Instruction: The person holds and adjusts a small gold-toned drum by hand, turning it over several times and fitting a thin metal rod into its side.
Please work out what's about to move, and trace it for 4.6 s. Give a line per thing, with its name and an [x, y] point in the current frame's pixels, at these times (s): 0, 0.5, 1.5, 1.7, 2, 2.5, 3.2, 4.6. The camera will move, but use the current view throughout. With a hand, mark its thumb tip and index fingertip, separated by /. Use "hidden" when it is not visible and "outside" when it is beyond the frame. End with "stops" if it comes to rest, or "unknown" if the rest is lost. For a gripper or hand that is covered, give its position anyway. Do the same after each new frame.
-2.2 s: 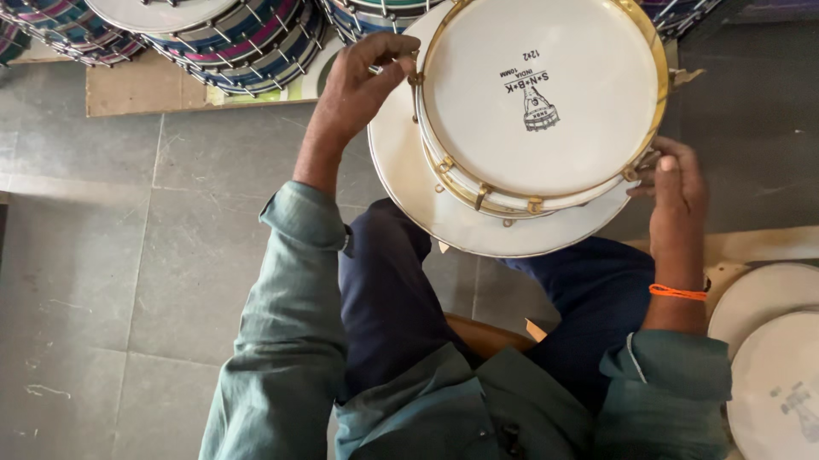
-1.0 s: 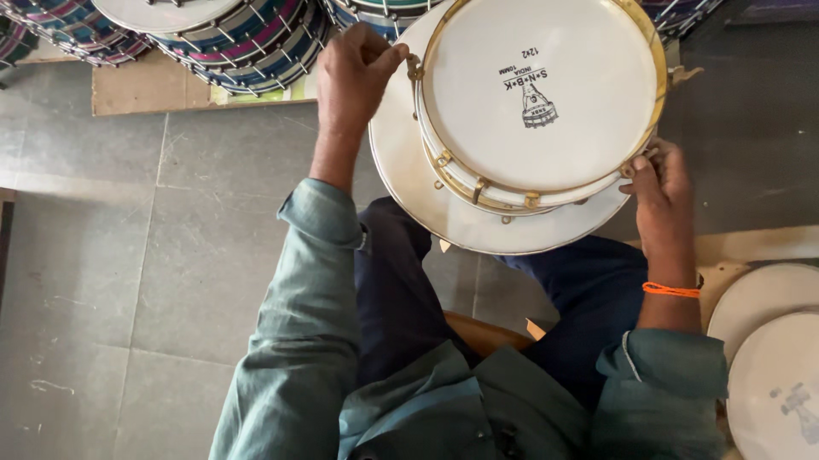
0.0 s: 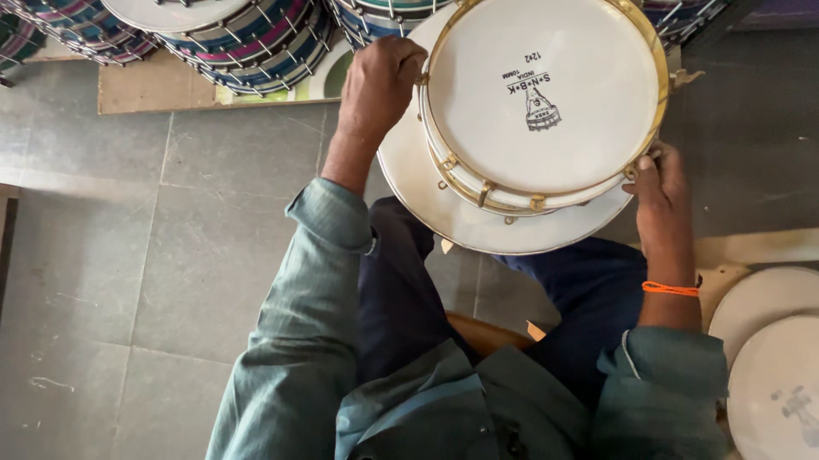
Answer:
small gold-toned drum: [541, 107] [542, 104] [521, 97] [524, 98] [538, 93] stops
thin metal tension rod: [420, 92] [422, 91] [427, 86] [427, 87] [437, 89] stops
left hand: [420, 53]/[420, 54] [407, 93]/[411, 74] [432, 101]/[435, 105] [434, 99]/[437, 106] [422, 109]/[429, 93] [428, 114]/[440, 100] [437, 103]/[436, 107] [432, 104]/[432, 107]
right hand: [645, 157]/[638, 145] [671, 149]/[667, 123] [461, 38]/[427, 44] [457, 46]/[430, 69] [469, 38]/[441, 53] [466, 44]/[452, 74] [463, 43]/[428, 57] [425, 45]/[428, 19]

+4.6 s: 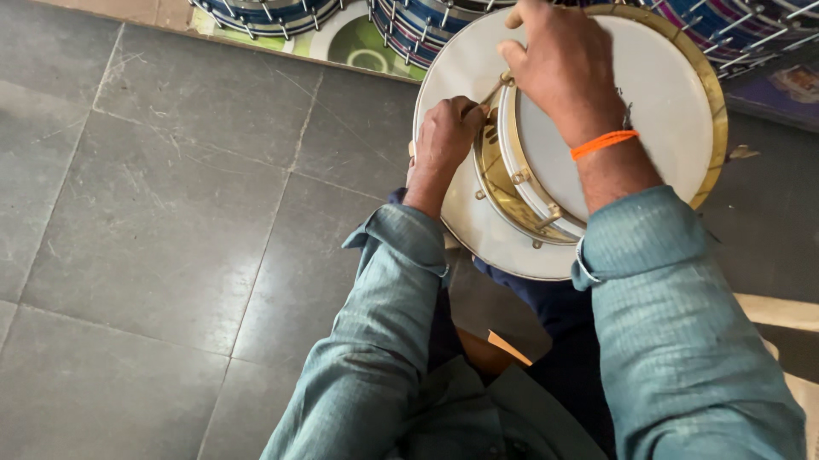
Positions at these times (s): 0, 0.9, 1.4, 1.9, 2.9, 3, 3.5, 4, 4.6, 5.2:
small gold-toned drum: [596, 128] [600, 129] [584, 129] [568, 125] [556, 125] [559, 127] [579, 133] [594, 129] [597, 132] [595, 142]
thin metal tension rod: [493, 93] [490, 89] [478, 81] [468, 73] [459, 78] [457, 77] [471, 89] [484, 85] [487, 91] [490, 96]
left hand: [481, 107]/[476, 109] [445, 110]/[455, 103] [467, 131]/[468, 119] [457, 132]/[462, 126] [451, 143]/[456, 138] [455, 144]/[459, 141] [459, 138]/[464, 137] [454, 110]/[450, 93] [474, 111]/[468, 95] [515, 82]/[495, 57]
right hand: [506, 46]/[519, 21] [787, 142]/[790, 129] [674, 206]/[669, 190] [646, 200]/[638, 183] [623, 202]/[615, 193] [623, 199]/[615, 191] [641, 188]/[634, 178] [644, 190]/[643, 179] [685, 195]/[667, 188] [695, 198]/[689, 193]

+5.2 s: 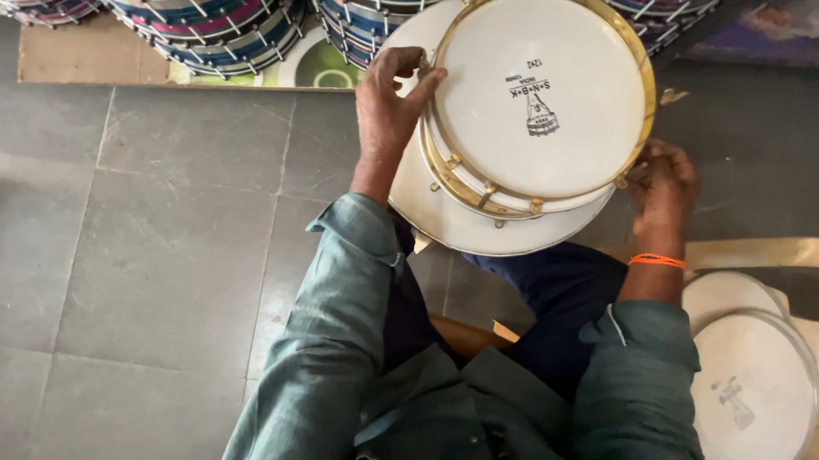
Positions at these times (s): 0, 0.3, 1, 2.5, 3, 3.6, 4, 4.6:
small gold-toned drum: [537, 112] [534, 112] [533, 112] [518, 105] [552, 107] [485, 76] [546, 81] [552, 70]
thin metal tension rod: [421, 87] [420, 90] [418, 92] [407, 94] [442, 70] [472, 203] [528, 198] [522, 189]
left hand: [440, 70]/[418, 50] [418, 55]/[429, 62] [430, 141]/[429, 136] [396, 126]/[411, 133] [424, 105]/[438, 110] [469, 11]/outside outside [481, 139]/[475, 107]
right hand: [655, 150]/[649, 147] [652, 143]/[644, 143] [661, 155]/[657, 147] [626, 107]/[610, 96] [659, 123]/[637, 111] [543, 137]/[525, 137] [578, 152]/[566, 160] [565, 170]/[589, 150]

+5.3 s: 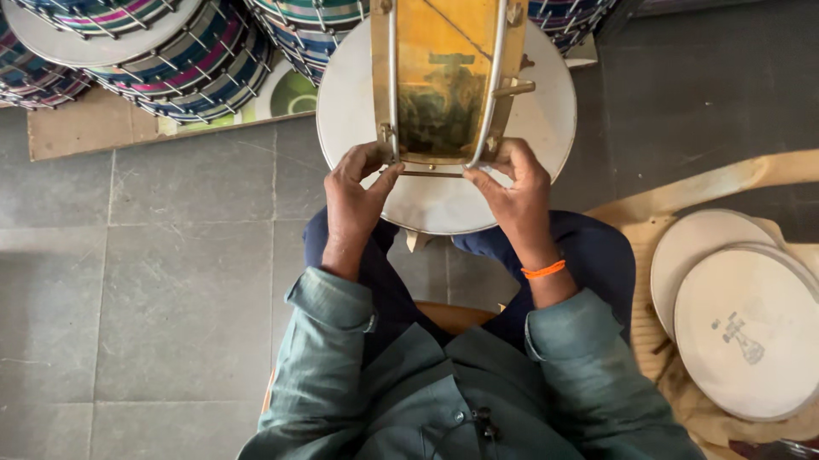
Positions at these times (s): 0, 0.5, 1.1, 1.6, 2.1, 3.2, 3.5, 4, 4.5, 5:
small gold-toned drum: [445, 77] [447, 83] [449, 97] [450, 89] [452, 91] [430, 106] stops
thin metal tension rod: [433, 174] [434, 177] [434, 174] [434, 176] [435, 177] [316, 170] [351, 177] [361, 161] [350, 148] [368, 145]
left hand: [398, 166]/[385, 148] [397, 167]/[386, 152] [413, 201]/[414, 193] [419, 180]/[419, 177] [390, 164]/[393, 158] [245, 134]/[253, 144] [282, 136]/[286, 147] [305, 147]/[306, 129] [277, 130]/[279, 115] [303, 140]/[303, 114]
right hand: [467, 169]/[484, 150] [465, 170]/[492, 161] [480, 187]/[485, 173] [479, 186]/[480, 179] [467, 190]/[469, 181] [411, 224]/[408, 189] [401, 202]/[401, 194] [420, 188]/[419, 188] [408, 170]/[407, 154] [435, 165]/[437, 155]

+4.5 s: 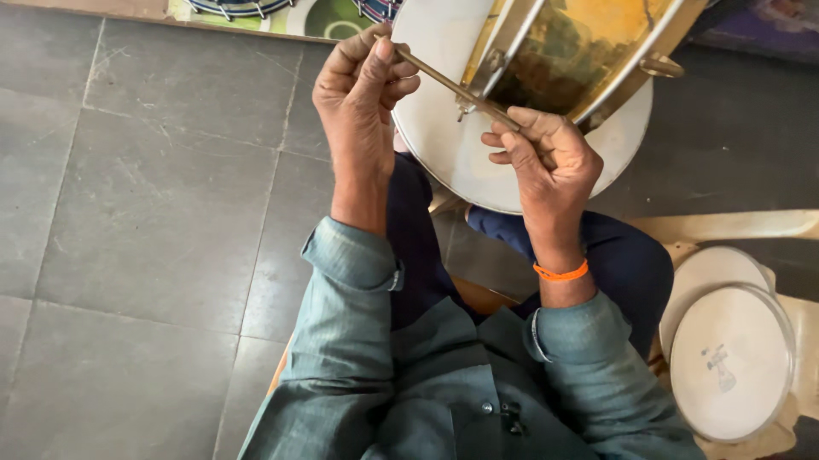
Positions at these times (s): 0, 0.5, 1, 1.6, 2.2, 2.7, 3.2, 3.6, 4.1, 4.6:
small gold-toned drum: [582, 54] [582, 54] [582, 54] [582, 54] [582, 54] [582, 54] [582, 54] [582, 54] [571, 72] [574, 71]
thin metal tension rod: [454, 88] [476, 90] [474, 96] [473, 105] [454, 87] [409, 36] [420, 37] [494, 70] [521, 82] [529, 89]
left hand: [381, 43]/[383, 28] [411, 64]/[416, 33] [415, 65]/[421, 36] [424, 71]/[426, 53] [390, 47]/[399, 37] [330, 18]/[340, 7] [345, 16]/[355, 8] [426, 29]/[429, 15] [451, 50]/[450, 34] [458, 64]/[454, 43]
right hand: [510, 130]/[513, 113] [539, 133]/[539, 123] [536, 136]/[530, 129] [517, 149]/[511, 145] [529, 145]/[526, 133] [599, 142]/[593, 134] [601, 142]/[597, 133] [575, 145]/[618, 128] [557, 126]/[583, 116] [573, 120]/[595, 119]

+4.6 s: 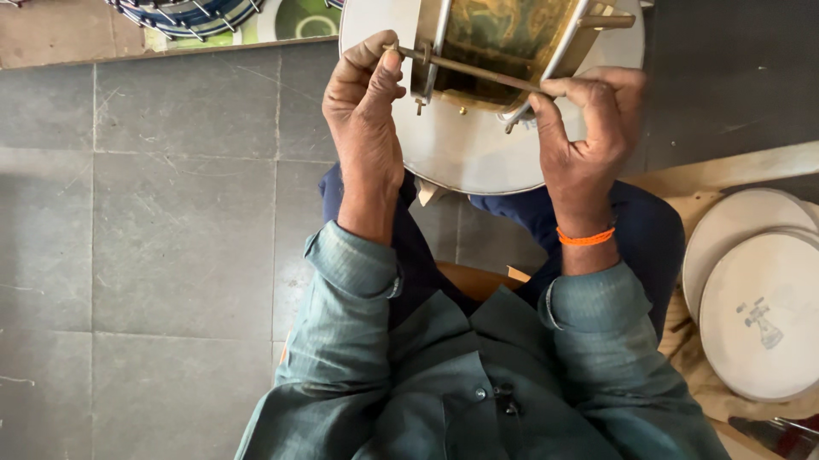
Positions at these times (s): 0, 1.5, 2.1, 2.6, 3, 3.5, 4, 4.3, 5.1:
small gold-toned drum: [505, 49] [515, 41] [531, 37] outside outside [580, 5] [533, 24] [534, 26] outside
thin metal tension rod: [473, 72] [491, 76] [515, 53] outside outside outside outside outside outside
left hand: [394, 61]/[387, 38] [419, 73]/[416, 46] [450, 47]/[422, 16] [472, 9]/outside outside [518, 23]/outside [516, 26]/outside [510, 32]/outside outside
right hand: [530, 94]/[550, 91] [539, 108]/[542, 114] [556, 104]/[559, 120] [593, 62]/[600, 53] [615, 76]/[610, 42] [666, 59]/[654, 68] [574, 18]/outside [582, 11]/outside [648, 19]/outside

